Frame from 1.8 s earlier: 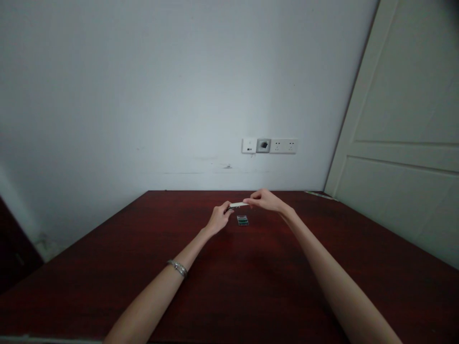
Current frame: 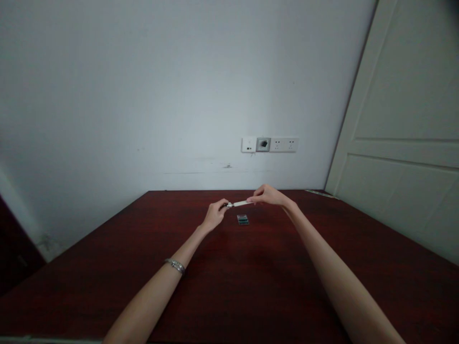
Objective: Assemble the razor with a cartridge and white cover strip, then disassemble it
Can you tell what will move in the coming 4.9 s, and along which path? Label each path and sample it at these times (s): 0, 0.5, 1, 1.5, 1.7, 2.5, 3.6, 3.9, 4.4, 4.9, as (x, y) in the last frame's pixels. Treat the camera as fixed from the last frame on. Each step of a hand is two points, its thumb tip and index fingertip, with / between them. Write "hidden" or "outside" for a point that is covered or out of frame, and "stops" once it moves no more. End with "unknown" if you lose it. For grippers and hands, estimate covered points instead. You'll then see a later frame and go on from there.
silver and black razor handle: (226, 206) (225, 205) (231, 209) (234, 209) (234, 210) (234, 210) (236, 208) (236, 208) (229, 204) (230, 204)
white toothbrush: (251, 202) (253, 200) (255, 192) (252, 193) (248, 194) (249, 194) (247, 205) (245, 205) (252, 203) (250, 204)
left hand: (229, 207)/(231, 206) (228, 206)/(230, 206) (236, 210)/(234, 209) (240, 211)/(237, 211) (239, 211)/(237, 211) (240, 212)/(237, 212) (244, 210)/(242, 208) (244, 210)/(241, 208) (235, 210)/(232, 208) (233, 210)/(232, 207)
right hand: (247, 201)/(254, 206) (249, 200)/(256, 204) (253, 190)/(261, 197) (249, 191)/(257, 199) (247, 192)/(255, 199) (247, 192)/(254, 200) (245, 208)/(239, 197) (245, 209)/(238, 197) (254, 206)/(247, 196) (252, 208)/(245, 199)

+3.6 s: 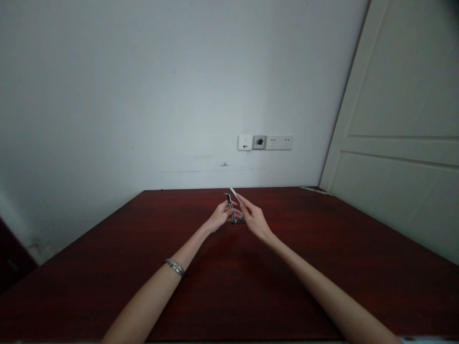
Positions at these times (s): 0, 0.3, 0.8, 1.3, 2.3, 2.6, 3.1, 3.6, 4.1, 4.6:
white toothbrush: (242, 204) (240, 204) (247, 202) (245, 202) (247, 210) (243, 215) (240, 217) (244, 214) (244, 196) (243, 197)
left hand: (239, 209)/(237, 207) (239, 209)/(237, 207) (230, 209)/(227, 207) (229, 209)/(228, 206) (221, 208)/(228, 205) (222, 208)/(230, 205) (220, 208)/(229, 207) (221, 208)/(228, 204) (231, 208)/(229, 209) (234, 212)/(231, 213)
right hand: (240, 207)/(235, 196) (240, 208)/(234, 196) (249, 205)/(243, 195) (247, 207)/(240, 197) (247, 211)/(250, 215) (243, 214)/(246, 220) (242, 215)/(244, 219) (244, 213)/(246, 217) (242, 195)/(244, 201) (241, 196)/(244, 200)

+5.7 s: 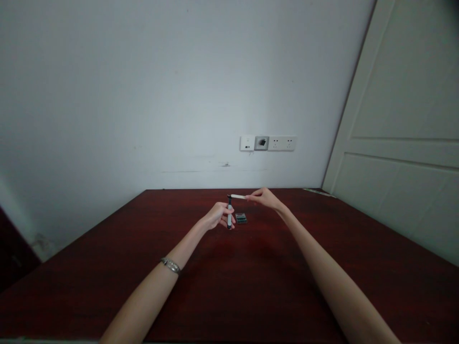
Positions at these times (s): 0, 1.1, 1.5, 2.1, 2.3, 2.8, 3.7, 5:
white toothbrush: (248, 198) (246, 211) (243, 212) (241, 212) (240, 215) (242, 210) (249, 209) (248, 197)
right hand: (247, 197)/(250, 203) (243, 210)/(241, 215) (241, 210)/(239, 216) (239, 208)/(237, 214) (237, 211)/(235, 217) (238, 208)/(237, 215) (253, 210)/(252, 214) (249, 197)/(248, 201)

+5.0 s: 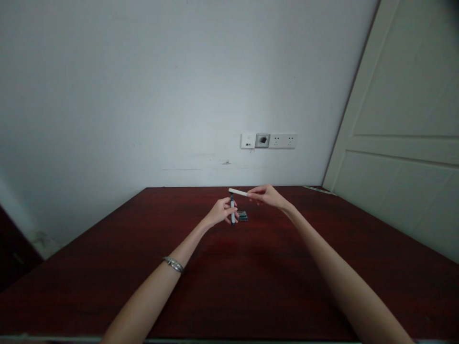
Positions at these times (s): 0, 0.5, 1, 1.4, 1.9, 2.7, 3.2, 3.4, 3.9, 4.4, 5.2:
white toothbrush: (249, 195) (252, 203) (242, 207) (242, 210) (252, 205) (253, 227) stops
right hand: (250, 195)/(250, 199) (246, 197)/(246, 199) (236, 201)/(237, 203) (237, 204)/(237, 207) (247, 201)/(247, 201) (252, 229)/(249, 227) (253, 229)/(248, 225) (253, 224)/(250, 219) (245, 212)/(243, 214) (243, 214)/(241, 216) (242, 215)/(242, 217)

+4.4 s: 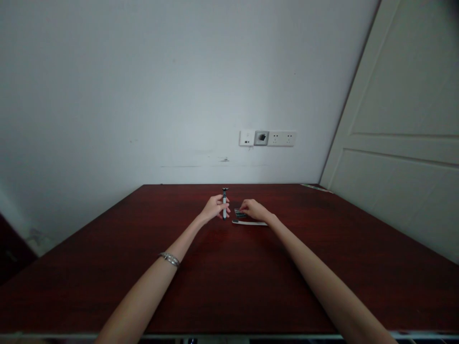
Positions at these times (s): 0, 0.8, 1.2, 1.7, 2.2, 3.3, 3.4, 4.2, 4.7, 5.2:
razor blade cartridge: (239, 210) (239, 210) (239, 210) (239, 210) (239, 210) (235, 203) (235, 203) (232, 203) (232, 201) (233, 197)
right hand: (242, 211)/(239, 213) (241, 212)/(240, 214) (240, 211)/(240, 214) (240, 210)/(240, 213) (240, 210)/(240, 213) (237, 202)/(235, 206) (236, 202)/(234, 206) (236, 202)/(232, 200) (236, 202)/(233, 199) (237, 198)/(235, 196)

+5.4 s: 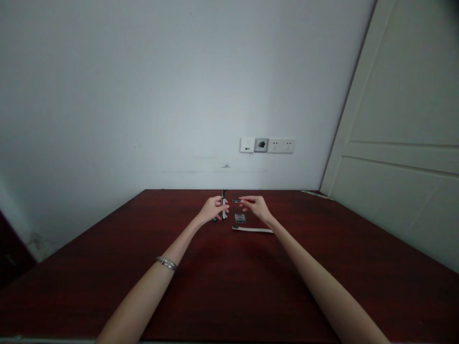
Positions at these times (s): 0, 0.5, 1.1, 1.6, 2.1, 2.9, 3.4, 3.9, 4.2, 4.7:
silver and black razor handle: (224, 204) (229, 213) (229, 214) stops
left hand: (230, 206)/(228, 203) (235, 217)/(226, 215) (234, 217)/(226, 219) stops

